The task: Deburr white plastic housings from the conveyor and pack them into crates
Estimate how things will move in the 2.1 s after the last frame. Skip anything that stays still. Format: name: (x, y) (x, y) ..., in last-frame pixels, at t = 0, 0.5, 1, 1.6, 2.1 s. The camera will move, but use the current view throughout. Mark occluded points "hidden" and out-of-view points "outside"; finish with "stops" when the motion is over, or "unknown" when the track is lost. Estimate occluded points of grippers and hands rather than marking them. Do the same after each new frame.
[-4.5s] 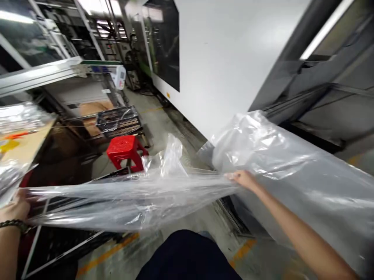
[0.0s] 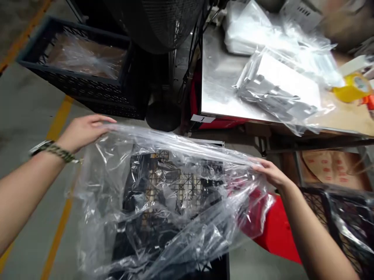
clear plastic liner bag: (172, 198) (174, 192) (175, 187) (174, 204) hidden

